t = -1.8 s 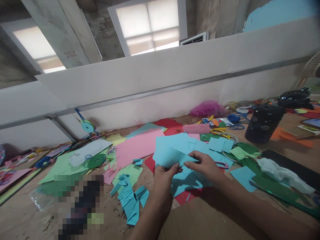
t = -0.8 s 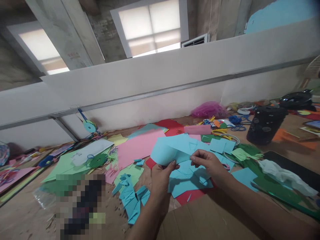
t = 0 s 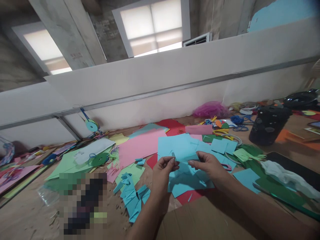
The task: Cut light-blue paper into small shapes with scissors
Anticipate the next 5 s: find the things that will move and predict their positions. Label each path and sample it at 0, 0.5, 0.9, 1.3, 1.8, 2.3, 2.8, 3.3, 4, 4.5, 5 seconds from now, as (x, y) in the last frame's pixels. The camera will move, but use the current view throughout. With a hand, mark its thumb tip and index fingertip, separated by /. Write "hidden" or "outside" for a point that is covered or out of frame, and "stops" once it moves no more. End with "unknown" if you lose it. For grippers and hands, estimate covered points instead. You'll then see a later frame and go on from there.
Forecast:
light-blue folded paper piece: (182, 153) (182, 160) (180, 164) (189, 168) (194, 164) (192, 172) (194, 175) (192, 172) (184, 156) (189, 151) (185, 152)
left hand: (178, 160)/(175, 160) (182, 161)/(181, 167) (176, 158)/(175, 164) (185, 166)/(183, 171) (186, 166)/(184, 176) (183, 166)/(182, 175) (181, 162)/(185, 177) (181, 163)/(180, 170) (180, 160)/(179, 169) (183, 163)/(179, 172) (181, 160)/(182, 172)
right hand: (188, 162)/(194, 164) (186, 165)/(192, 167) (183, 169)/(190, 173) (189, 162)/(186, 157) (189, 164)/(188, 163) (191, 162)/(191, 161) (192, 166)/(191, 164) (191, 158)/(188, 155) (187, 164)/(197, 166) stops

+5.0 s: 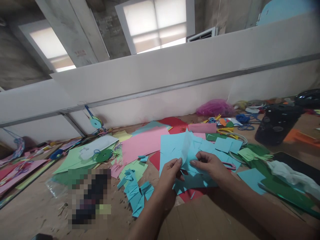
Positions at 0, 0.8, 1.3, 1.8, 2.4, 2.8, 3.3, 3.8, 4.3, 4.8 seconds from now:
light-blue folded paper piece: (189, 150) (193, 148) (198, 148) (192, 149) (191, 173) (195, 160) (190, 145) (196, 145) (197, 145) (198, 144)
left hand: (184, 158)/(185, 169) (184, 161)/(181, 172) (186, 161)/(186, 173) (183, 160)/(178, 171) (185, 171)/(181, 179) (181, 165)/(175, 176) (182, 158)/(180, 171) (182, 157)/(185, 171) (187, 160)/(186, 169) (185, 160)/(185, 168)
right hand: (190, 162)/(199, 164) (189, 163)/(193, 163) (191, 161)/(190, 160) (200, 148)/(199, 148) (187, 165)/(187, 167) (200, 146)/(203, 151) (189, 157)/(193, 161) (193, 156)/(195, 159) (195, 155)/(196, 158) (196, 153)/(198, 158)

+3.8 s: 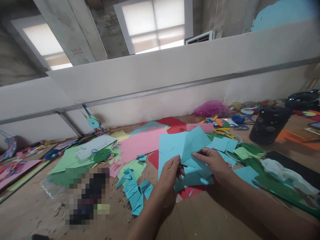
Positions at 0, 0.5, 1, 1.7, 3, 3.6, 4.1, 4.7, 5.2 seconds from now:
light-blue folded paper piece: (194, 144) (195, 144) (197, 143) (189, 144) (185, 148) (185, 150) (174, 148) (173, 146) (170, 146)
small red-handled scissors: (229, 164) hidden hidden hidden hidden hidden (208, 161) (207, 147) (200, 149)
left hand: (181, 156)/(184, 169) (185, 158)/(184, 167) (184, 158)/(184, 166) (184, 159)/(178, 169) (176, 156)/(167, 145) (181, 158)/(179, 159) (174, 154)/(173, 155) (173, 154)/(171, 154) (171, 153)/(169, 152)
right hand: (192, 154)/(193, 157) (193, 153)/(194, 157) (194, 152)/(196, 156) (196, 148)/(199, 153) (205, 141)/(197, 140) (191, 157)/(193, 156) (217, 162)/(209, 159) (208, 147)/(206, 148) (200, 146)/(193, 151)

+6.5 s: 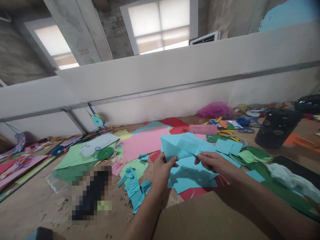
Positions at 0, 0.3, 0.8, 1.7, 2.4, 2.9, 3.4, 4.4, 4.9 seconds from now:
light-blue folded paper piece: (181, 147) (181, 146) (181, 147) (182, 148) (184, 150) (183, 150) (183, 152) (181, 153) (185, 156)
left hand: (178, 156)/(175, 155) (179, 156)/(175, 155) (179, 157)/(176, 155) (183, 158)/(178, 159) (185, 161)/(181, 161) (187, 161)/(181, 161) (188, 162)/(183, 162) (186, 161)/(181, 157) (194, 163)/(189, 160)
right hand: (197, 155)/(196, 165) (196, 154)/(196, 165) (196, 154)/(196, 165) (195, 155)/(196, 165) (195, 155)/(204, 167) (195, 155)/(205, 169) (195, 155)/(206, 168) (193, 160)/(194, 160) (195, 157)/(198, 161)

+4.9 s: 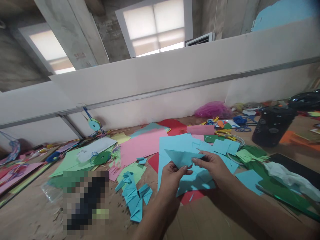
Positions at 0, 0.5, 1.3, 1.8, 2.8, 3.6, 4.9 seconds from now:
light-blue folded paper piece: (182, 158) (185, 164) (191, 166) (192, 165) (181, 155) (188, 154) (191, 153)
left hand: (191, 166)/(187, 163) (179, 167)/(182, 158) (186, 164)/(183, 168) (183, 161)/(182, 169) (183, 163)/(179, 171) (186, 165)/(187, 174) (185, 163)/(188, 173)
right hand: (192, 159)/(196, 163) (200, 149)/(198, 167) (192, 161)/(198, 166) (194, 158)/(202, 163) (192, 169)/(188, 160) (194, 160)/(202, 164) (194, 157)/(198, 161)

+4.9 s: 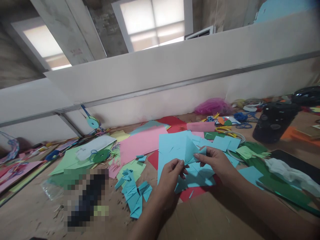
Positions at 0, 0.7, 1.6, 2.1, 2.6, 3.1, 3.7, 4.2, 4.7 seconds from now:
left hand: (185, 160)/(188, 170) (187, 163)/(187, 168) (189, 165)/(187, 173) (189, 166)/(189, 171) (188, 164)/(188, 171) (189, 165)/(189, 171) (187, 165)/(188, 173) (184, 163)/(186, 171) (185, 163)/(186, 170)
right hand: (194, 155)/(198, 159) (195, 153)/(198, 157) (192, 158)/(196, 163) (191, 160)/(195, 162) (191, 161)/(193, 163) (190, 162)/(193, 160) (192, 162)/(195, 163) (195, 159)/(193, 158) (195, 158)/(192, 155)

